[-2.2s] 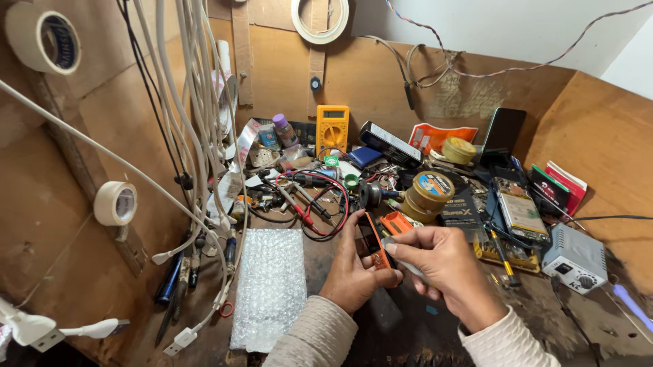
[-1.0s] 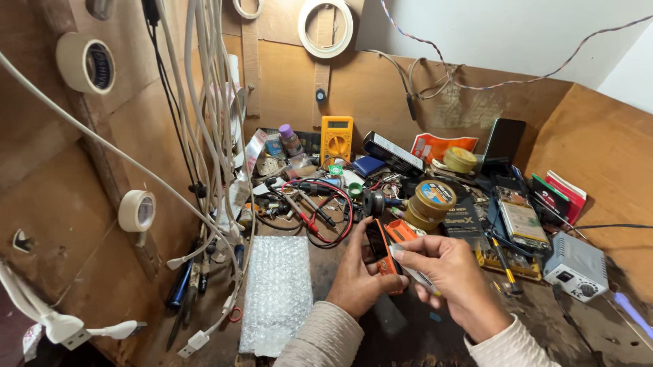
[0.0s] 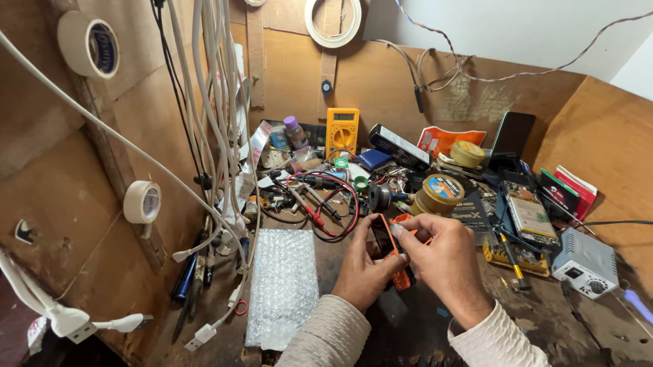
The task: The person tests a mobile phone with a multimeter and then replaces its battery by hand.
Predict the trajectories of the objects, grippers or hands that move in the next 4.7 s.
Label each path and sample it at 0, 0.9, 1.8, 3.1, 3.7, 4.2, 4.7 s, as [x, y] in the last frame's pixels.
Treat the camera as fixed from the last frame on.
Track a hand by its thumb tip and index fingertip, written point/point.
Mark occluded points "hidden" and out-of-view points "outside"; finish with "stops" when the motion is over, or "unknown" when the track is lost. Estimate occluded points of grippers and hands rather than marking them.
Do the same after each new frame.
small phone body with screen: [388, 250] [383, 250] [378, 244] [376, 234] [379, 236] [373, 232] [370, 228]
orange phone front cover: [394, 251] [389, 252] [380, 247] [380, 233] [384, 236] [377, 230] [373, 226]
small grey pry pick: [395, 228] [387, 227] hidden [397, 267] [398, 268] [402, 254] [406, 242]
left hand: [403, 258]/[385, 216] [401, 259]/[376, 216] [398, 248]/[378, 224] [370, 215]/[369, 205] [380, 218]/[370, 209] [374, 218]/[357, 205] [371, 217]/[355, 204]
right hand: [398, 229]/[400, 230] [388, 228]/[391, 232] [423, 230]/[423, 225] [395, 259]/[388, 230] [395, 260]/[390, 229] [415, 243]/[409, 239] [410, 251]/[402, 246]

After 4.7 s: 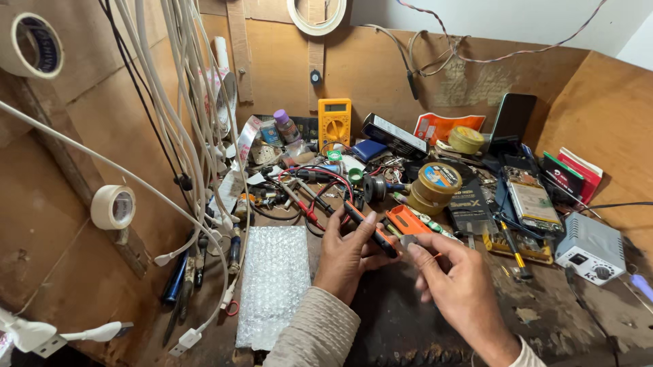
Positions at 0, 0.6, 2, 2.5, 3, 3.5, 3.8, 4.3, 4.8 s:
small phone body with screen: [371, 228] [368, 227] [381, 234] [382, 237] [384, 235] [390, 239] [392, 241] stops
orange phone front cover: [374, 226] [371, 225] [385, 232] [383, 232] [385, 230] [395, 236] [396, 240] stops
left hand: [372, 217]/[356, 204] [371, 219]/[345, 198] [384, 224]/[362, 201] [387, 227]/[383, 207] [393, 237]/[384, 206] [398, 252]/[387, 206] [400, 255]/[380, 205] [407, 256]/[383, 207] [408, 256]/[392, 211]
right hand: [413, 251]/[405, 246] [402, 254]/[402, 239] [416, 241]/[416, 230] [405, 249]/[401, 236] [406, 249]/[404, 235] [389, 225]/[380, 212] [390, 227]/[379, 215] [392, 232]/[376, 213] [390, 226]/[378, 214]

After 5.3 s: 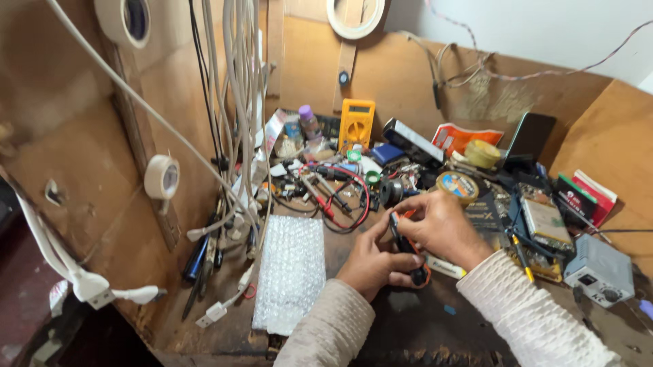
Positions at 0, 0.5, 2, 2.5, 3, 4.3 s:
small phone body with screen: [407, 249] [412, 248] [401, 231] [399, 225] [397, 223] [388, 235]
orange phone front cover: [413, 248] [420, 248] [446, 230] [440, 258] [442, 252] [425, 244]
left hand: [416, 259]/[409, 218] [417, 254]/[412, 217] [393, 226]/[393, 196] [390, 220]/[393, 194] [379, 208]/[396, 196] [382, 227]/[384, 221]
right hand: [396, 220]/[394, 216] [404, 216]/[404, 211] [452, 249]/[450, 242] [435, 274]/[452, 253] [434, 267]/[461, 243] [420, 268]/[440, 245]

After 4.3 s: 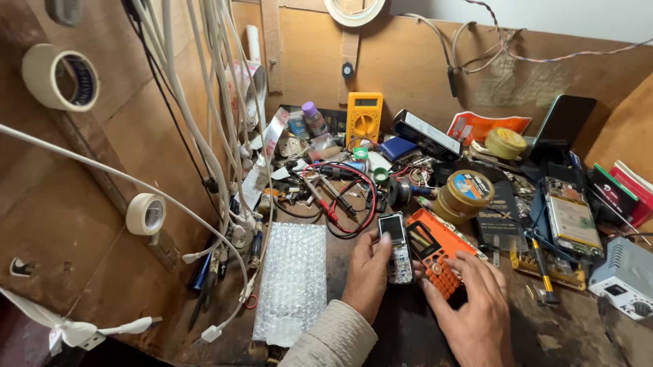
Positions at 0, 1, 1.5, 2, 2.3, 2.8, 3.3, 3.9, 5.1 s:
small phone body with screen: [395, 248] [387, 245] [389, 243] [385, 242] [386, 242] [386, 240] [385, 237] [374, 237] [390, 227]
orange phone front cover: [434, 259] [428, 268] [434, 260] [425, 259] [429, 240] [432, 232] [462, 242] stops
orange rubber keypad: [441, 273] [441, 285] [449, 272] [434, 272] [443, 268] [459, 261] [476, 253] stops
white and blue glue tube: [439, 293] [439, 293] [439, 293] [439, 293] [439, 293] [439, 293] [442, 278] [426, 250] [307, 206]
thin yellow-green screwdriver: hidden hidden hidden hidden [419, 258] [419, 258] [419, 258] [406, 249] [305, 184]
left hand: [387, 239]/[392, 231] [403, 260]/[382, 225] [407, 257]/[384, 226] [402, 257]/[382, 225] [403, 257]/[383, 228] [407, 258]/[380, 223] [403, 254]/[376, 220] [396, 250]/[371, 228] [414, 266]/[398, 249]
right hand: [428, 285]/[450, 261] [426, 281]/[447, 264] [429, 265]/[450, 248] [420, 263]/[433, 252] [433, 255]/[440, 242] [442, 249]/[445, 227] [445, 279]/[456, 275] [414, 260]/[428, 245] [320, 195]/[326, 185]

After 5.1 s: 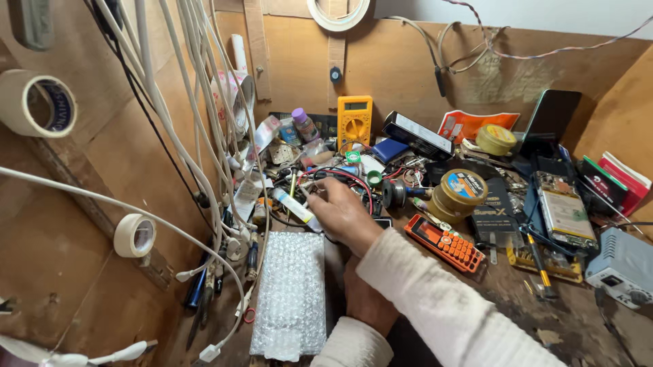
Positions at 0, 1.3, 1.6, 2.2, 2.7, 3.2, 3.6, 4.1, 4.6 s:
small phone body with screen: [382, 224] [387, 242] [398, 238] [415, 242] [412, 246] [409, 246] [411, 241] stops
left hand: [408, 263]/[391, 246] [410, 256]/[380, 222] [395, 245]/[387, 214] [413, 252]/[410, 229] [410, 255]/[407, 237] [406, 255]/[405, 241] [410, 251]/[405, 227] [414, 252]/[409, 225] [410, 251]/[402, 225]
right hand: [309, 196]/[315, 185] [435, 241]/[468, 234] [444, 249]/[461, 240] [439, 252]/[427, 259] [435, 252]/[424, 260] [436, 254]/[427, 255] [435, 253]/[424, 255] [432, 258]/[420, 256] [428, 258]/[423, 254]

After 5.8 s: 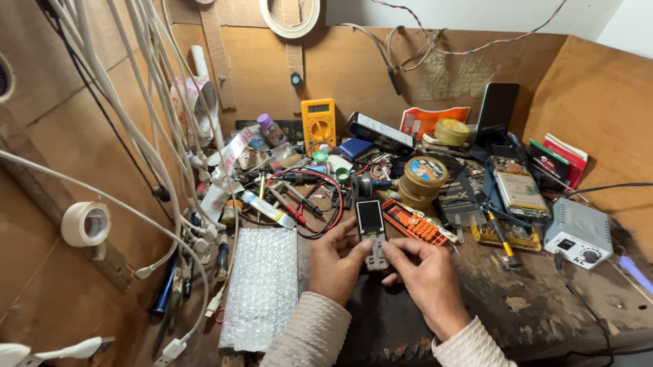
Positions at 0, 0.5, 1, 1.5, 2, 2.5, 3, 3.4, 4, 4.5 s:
small phone body with screen: [371, 234] [360, 219] [360, 210] [360, 209] [359, 211] [362, 218] [370, 228] stops
left hand: [370, 242]/[361, 217] [362, 239]/[355, 219] [363, 228]/[358, 216] [360, 229]/[353, 206] [362, 232]/[360, 215] [362, 228]/[357, 215] [368, 240]/[363, 209] stops
right hand: [386, 246]/[379, 245] [374, 228]/[370, 226] [373, 228]/[370, 221] [371, 228]/[368, 219] [373, 231]/[370, 219] [376, 233]/[373, 221] [377, 218]/[390, 198] [372, 213]/[380, 198] [378, 218]/[384, 200] [380, 245]/[380, 232]

